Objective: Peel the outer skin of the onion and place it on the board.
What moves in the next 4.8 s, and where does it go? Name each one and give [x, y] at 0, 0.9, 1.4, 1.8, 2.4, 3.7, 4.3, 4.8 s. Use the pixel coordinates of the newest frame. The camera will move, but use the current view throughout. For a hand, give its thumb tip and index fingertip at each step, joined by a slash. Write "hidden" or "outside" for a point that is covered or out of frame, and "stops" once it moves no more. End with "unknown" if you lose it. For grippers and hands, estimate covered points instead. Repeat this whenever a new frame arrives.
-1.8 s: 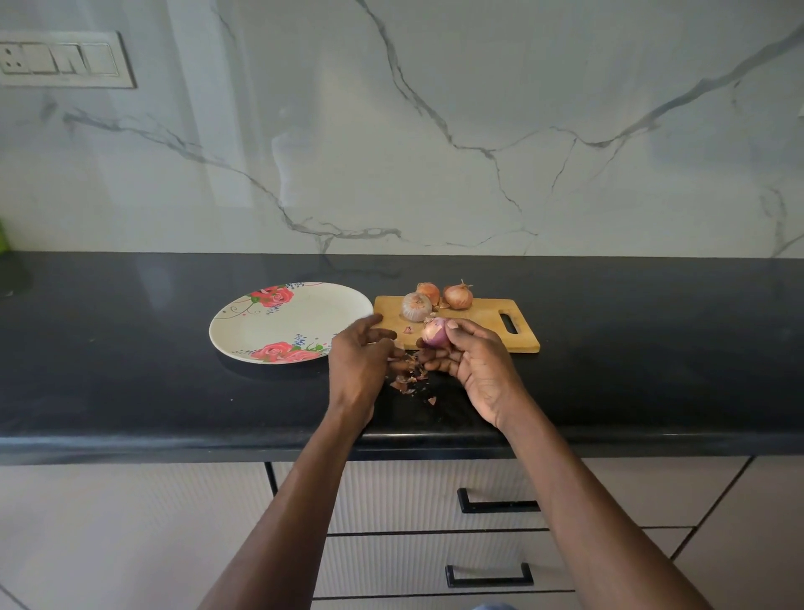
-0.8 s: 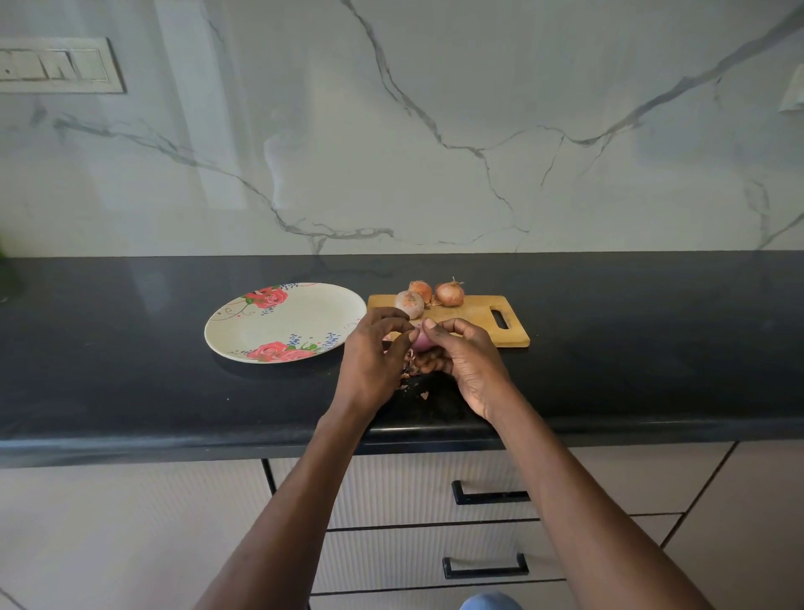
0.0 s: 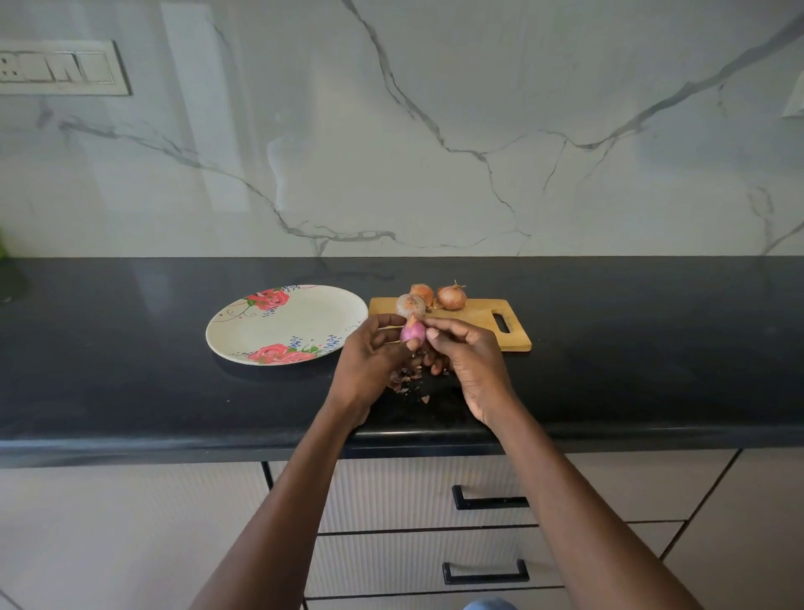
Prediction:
left hand: [419, 339]/[410, 324] [426, 348]/[422, 325] [410, 335]/[425, 336] [396, 321]/[418, 336] [418, 341]/[411, 327] [418, 325]/[405, 311] [412, 320]/[409, 306] [407, 318]/[409, 306]
right hand: [429, 333]/[422, 320] [433, 329]/[427, 333] [435, 329]/[427, 342] [433, 331]/[426, 344] [426, 331]/[423, 321] [426, 311]/[420, 319] [428, 314]/[423, 321] [430, 310]/[427, 323]

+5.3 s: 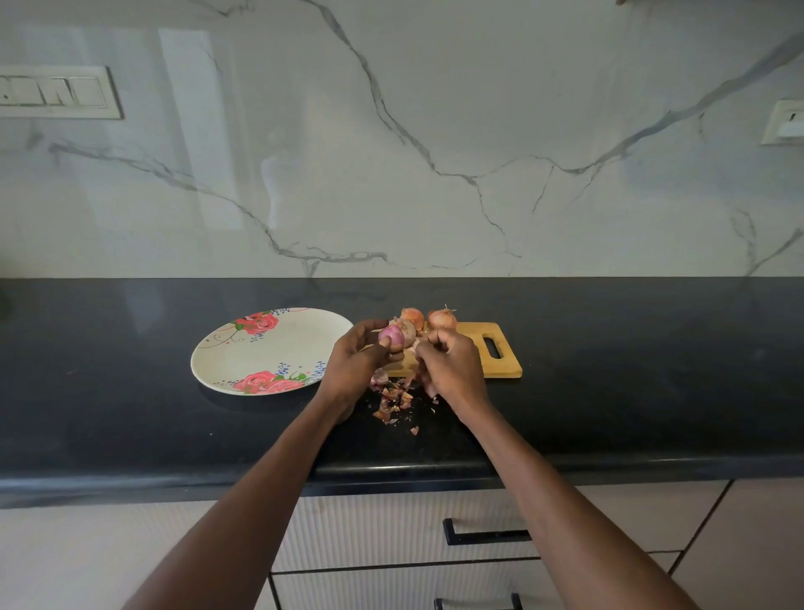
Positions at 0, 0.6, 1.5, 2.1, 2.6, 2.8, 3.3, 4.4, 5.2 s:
left hand: [388, 341]/[391, 326] [400, 347]/[399, 332] [402, 349]/[405, 337] [403, 351]/[402, 337] [401, 348]/[398, 339] [401, 348]/[398, 338] [389, 344]/[397, 337] [393, 343]/[401, 342] [395, 339]/[394, 338]
right hand: [418, 343]/[418, 357] [412, 340]/[411, 334] [410, 345]/[408, 349] [412, 343]/[411, 338] [412, 345]/[408, 347] [412, 344]/[407, 349] [404, 346]/[404, 352] stops

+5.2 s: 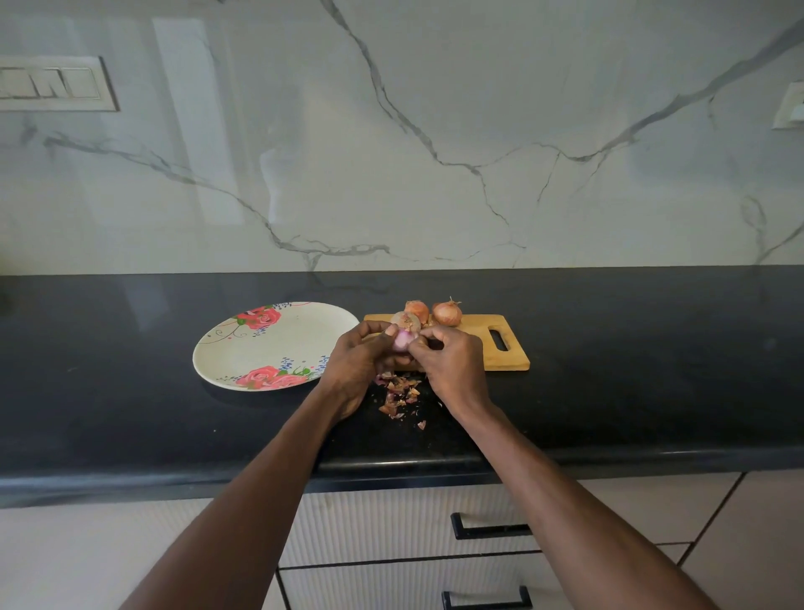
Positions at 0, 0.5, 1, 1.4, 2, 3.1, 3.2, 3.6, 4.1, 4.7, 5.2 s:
left hand: [401, 332]/[400, 332] [402, 335]/[407, 332] [381, 322]/[395, 326] [390, 329]/[402, 328] [398, 338]/[406, 338] [392, 332]/[406, 334] [390, 331]/[406, 334] [383, 327]/[397, 330] [392, 333]/[402, 332] stops
right hand: [405, 337]/[412, 344] [407, 336]/[406, 340] [418, 334]/[419, 350] [396, 338]/[407, 320] [398, 341]/[407, 361] [417, 338]/[421, 353] [418, 338]/[421, 354] [418, 335]/[424, 354] [401, 338]/[409, 326] [405, 342]/[409, 340] [409, 339]/[410, 341]

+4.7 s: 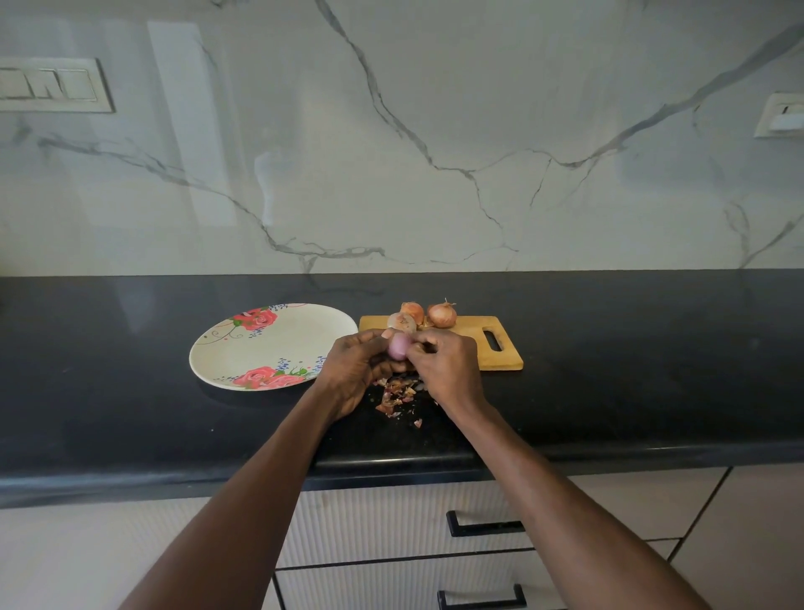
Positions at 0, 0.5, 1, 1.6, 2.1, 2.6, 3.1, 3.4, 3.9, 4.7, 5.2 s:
right hand: [402, 342]/[405, 340] [405, 338]/[406, 341] [399, 345]/[404, 355] [398, 344]/[414, 352] [404, 343]/[411, 345] [412, 343]/[414, 354] [397, 340]/[398, 341] [399, 343]/[405, 352] [403, 338]/[399, 340] [402, 342]/[412, 353] [411, 348]/[410, 349]

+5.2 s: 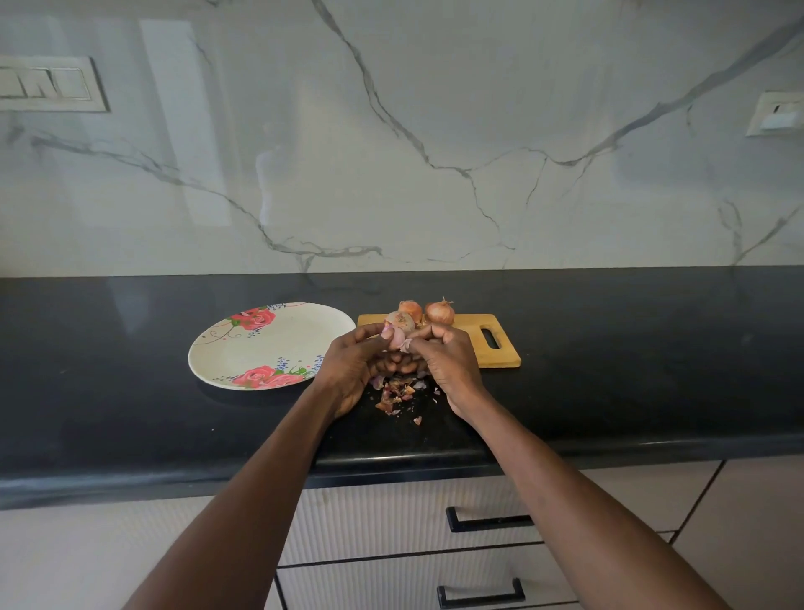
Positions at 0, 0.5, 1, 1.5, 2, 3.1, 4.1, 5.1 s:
right hand: [410, 346]/[409, 348] [404, 334]/[406, 323] [401, 340]/[402, 340] [402, 339]/[408, 345] [406, 343]/[405, 340] [399, 334]/[404, 351] [407, 330]/[405, 350] [407, 342]/[406, 346]

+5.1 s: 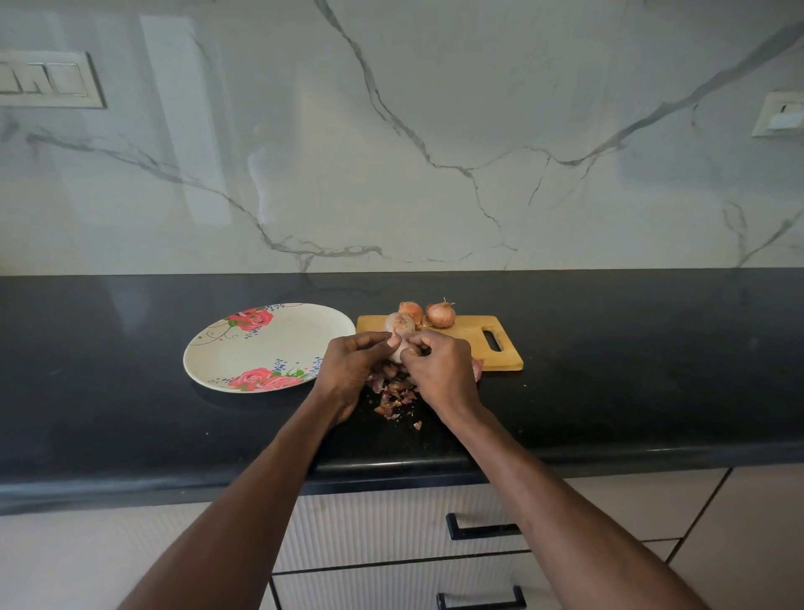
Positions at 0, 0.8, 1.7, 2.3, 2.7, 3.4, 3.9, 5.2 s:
right hand: [408, 344]/[406, 349] [416, 338]/[410, 345] [399, 339]/[403, 341] [403, 335]/[402, 338] [399, 334]/[398, 337] [419, 342]/[418, 354] [398, 337]/[403, 331] [412, 343]/[408, 340]

